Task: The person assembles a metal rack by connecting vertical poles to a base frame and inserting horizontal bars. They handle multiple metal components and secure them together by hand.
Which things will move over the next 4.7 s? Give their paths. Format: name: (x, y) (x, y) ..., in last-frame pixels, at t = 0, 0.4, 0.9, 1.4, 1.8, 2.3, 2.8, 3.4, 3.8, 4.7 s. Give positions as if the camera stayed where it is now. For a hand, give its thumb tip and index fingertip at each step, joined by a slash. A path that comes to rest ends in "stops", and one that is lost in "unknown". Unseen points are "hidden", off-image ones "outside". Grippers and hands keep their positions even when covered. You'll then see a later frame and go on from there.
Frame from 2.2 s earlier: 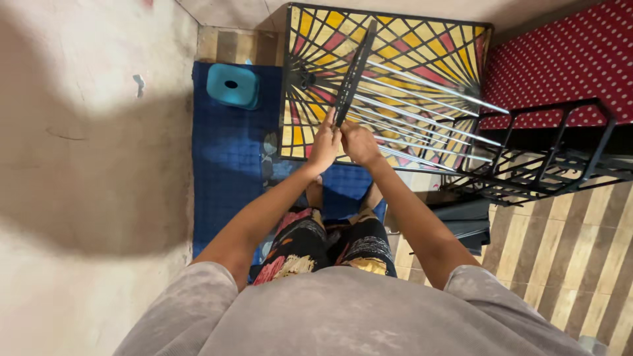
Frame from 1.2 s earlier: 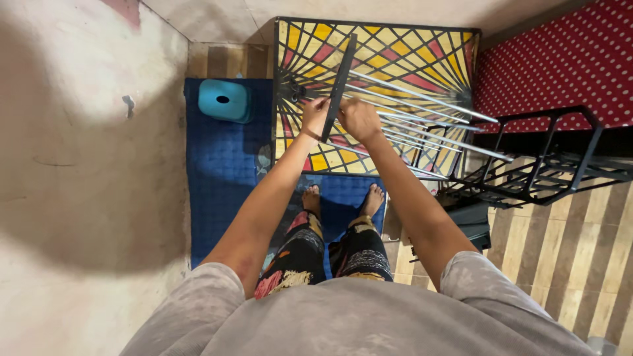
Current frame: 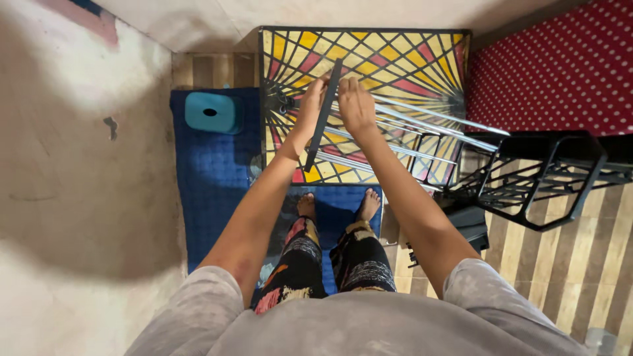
black-framed rack with silver bars: (405, 143) (393, 142) (372, 120) (372, 120) (372, 120) (372, 120) (372, 120) (372, 120) (365, 145) (371, 155)
bunch of silver metal rods: (425, 119) (419, 116) (391, 144) (400, 246) (466, 293) (488, 276) (494, 262) (477, 260) stops
left hand: (327, 88)/(329, 75) (296, 128)/(299, 134) (387, 142)/(404, 161) (401, 227)/(405, 234) (456, 279)/(455, 289) (476, 282)/(464, 282) (465, 268)/(452, 267) (443, 224)/(445, 216) (423, 194)/(429, 190) (436, 184)/(442, 175)
right hand: (344, 96)/(342, 87) (364, 109)/(358, 91) (381, 218)/(376, 209) (439, 295)/(434, 274) (481, 330)/(459, 321) (456, 293)/(450, 288) (469, 262)/(459, 259) (416, 238)/(421, 231) (430, 188)/(438, 182) (450, 191)/(449, 183)

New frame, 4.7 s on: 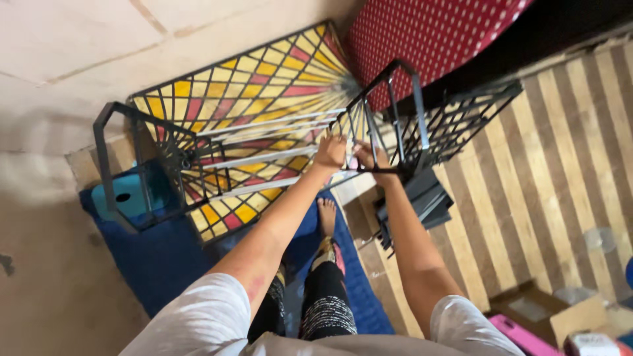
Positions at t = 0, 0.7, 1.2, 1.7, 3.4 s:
black-framed rack with silver bars: (272, 150) (281, 157) (280, 149) (274, 135) (258, 200)
left hand: (343, 149)/(344, 138) (361, 140)/(363, 140) (340, 163)/(338, 154) (275, 221)/(276, 218) (103, 211)/(100, 206)
right hand: (357, 149)/(356, 143) (358, 135)/(356, 144) (381, 143)/(374, 143) (333, 174)/(327, 174) (111, 237)/(103, 234)

